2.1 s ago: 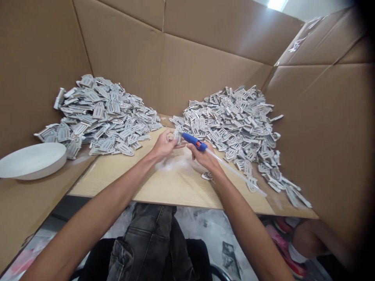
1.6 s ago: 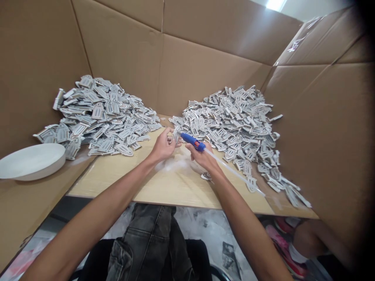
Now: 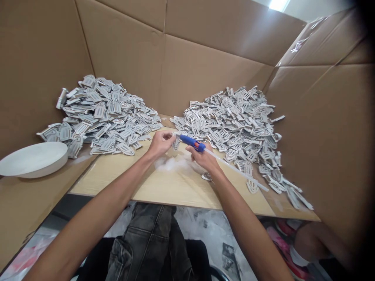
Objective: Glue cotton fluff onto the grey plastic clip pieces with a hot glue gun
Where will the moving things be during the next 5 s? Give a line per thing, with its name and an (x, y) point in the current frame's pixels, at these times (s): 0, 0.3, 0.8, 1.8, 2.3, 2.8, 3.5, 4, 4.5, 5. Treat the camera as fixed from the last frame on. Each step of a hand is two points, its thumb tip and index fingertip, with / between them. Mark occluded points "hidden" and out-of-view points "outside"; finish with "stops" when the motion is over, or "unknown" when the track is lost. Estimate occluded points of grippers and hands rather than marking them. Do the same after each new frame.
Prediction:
blue hot glue gun: (192, 142) (190, 143) (207, 136) (210, 148) (203, 141) (195, 134) (198, 137) (199, 138) (202, 135) (197, 136)
grey plastic clip piece: (176, 142) (175, 143) (163, 138) hidden hidden hidden hidden hidden hidden hidden
grey plastic clip piece: (207, 176) (207, 176) (207, 176) (207, 176) (193, 155) (183, 138) (176, 139) (174, 138) (180, 140) (182, 143)
left hand: (177, 137)/(175, 143) (177, 137)/(175, 144) (161, 131)/(159, 134) unknown
right hand: (186, 145)/(192, 155) (184, 146)/(189, 155) (196, 137)/(200, 146) (203, 161)/(204, 156) unknown

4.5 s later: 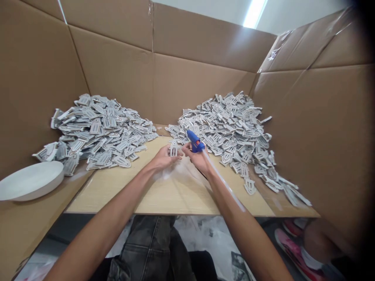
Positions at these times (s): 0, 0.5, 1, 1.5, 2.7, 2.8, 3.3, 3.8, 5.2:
blue hot glue gun: (195, 141) (191, 143) (188, 144) (185, 148) (185, 144) (188, 145) (185, 148) (185, 149) (195, 142)
grey plastic clip piece: (173, 149) (176, 151) (175, 150) (169, 144) (166, 144) (167, 146) (170, 149) (171, 149) hidden
left hand: (184, 157)/(181, 150) (182, 162)/(184, 150) (184, 152)/(181, 151) (175, 149)/(173, 144) (172, 150)/(167, 145) (170, 149)/(165, 148) (171, 145)/(170, 150) (172, 145)/(169, 151) (117, 123)/(117, 129)
right hand: (182, 148)/(186, 151) (180, 150)/(183, 152) (178, 150)/(184, 152) (180, 150)/(185, 161) (179, 149)/(184, 152) (181, 147)/(187, 152) (180, 152)/(185, 162) (179, 151)/(187, 162) (187, 142)/(191, 152)

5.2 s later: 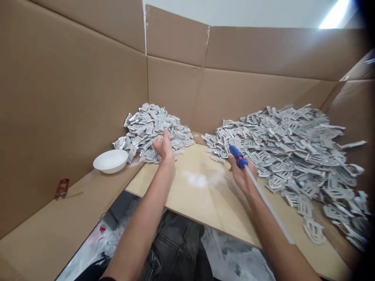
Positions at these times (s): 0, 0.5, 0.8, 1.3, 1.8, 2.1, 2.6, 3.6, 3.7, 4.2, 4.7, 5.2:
blue hot glue gun: (238, 156) (238, 157) (237, 157) (223, 159) (227, 159) (224, 157) (222, 165) (235, 156) (235, 156) (244, 155) (240, 156) (235, 159)
grey plastic clip piece: hidden hidden hidden hidden (218, 162) (214, 162) (198, 154) (212, 155) (211, 155) (209, 156) (211, 156) (215, 155)

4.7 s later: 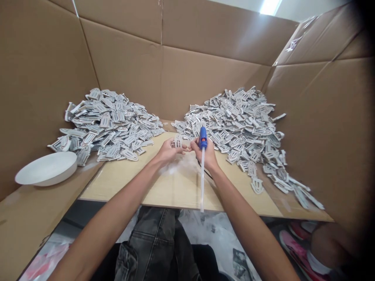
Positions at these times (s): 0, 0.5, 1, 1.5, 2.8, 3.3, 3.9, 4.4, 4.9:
blue hot glue gun: (203, 138) (200, 141) (199, 141) (198, 142) (192, 143) (191, 144) (198, 140) (194, 143) (197, 140)
left hand: (186, 150)/(184, 142) (186, 150)/(181, 136) (185, 148)/(179, 135) (188, 146)/(181, 136) (185, 146)/(181, 138) (185, 144)/(180, 138) (175, 140)/(172, 143) (178, 141)/(177, 144) (178, 141)/(177, 143)
right hand: (189, 141)/(195, 143) (187, 143)/(192, 145) (185, 144)/(190, 146) (184, 144)/(189, 145) (186, 144)/(191, 158) (184, 144)/(191, 157) (191, 140)/(194, 149) (189, 142)/(192, 157) (194, 139)/(194, 154)

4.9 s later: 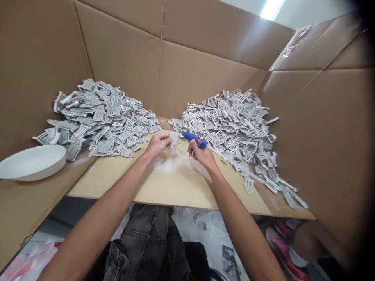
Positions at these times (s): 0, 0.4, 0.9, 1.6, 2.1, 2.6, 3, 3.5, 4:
blue hot glue gun: (194, 139) (190, 142) (189, 143) (186, 143) (202, 137) (200, 138) (205, 141) (206, 142) (210, 137)
left hand: (175, 138)/(174, 141) (175, 140)/(174, 143) (175, 140)/(174, 143) (171, 142)/(171, 144) (135, 124)/(131, 123) (154, 132)/(152, 133) (174, 165)/(172, 156) (177, 156)/(174, 154) (184, 143)/(179, 145)
right hand: (191, 137)/(190, 152) (186, 141)/(188, 156) (184, 142)/(191, 156) (180, 144)/(187, 149) (195, 135)/(198, 147) (193, 136)/(196, 146) (205, 146)/(207, 143) (206, 146)/(207, 144) (202, 141)/(205, 142)

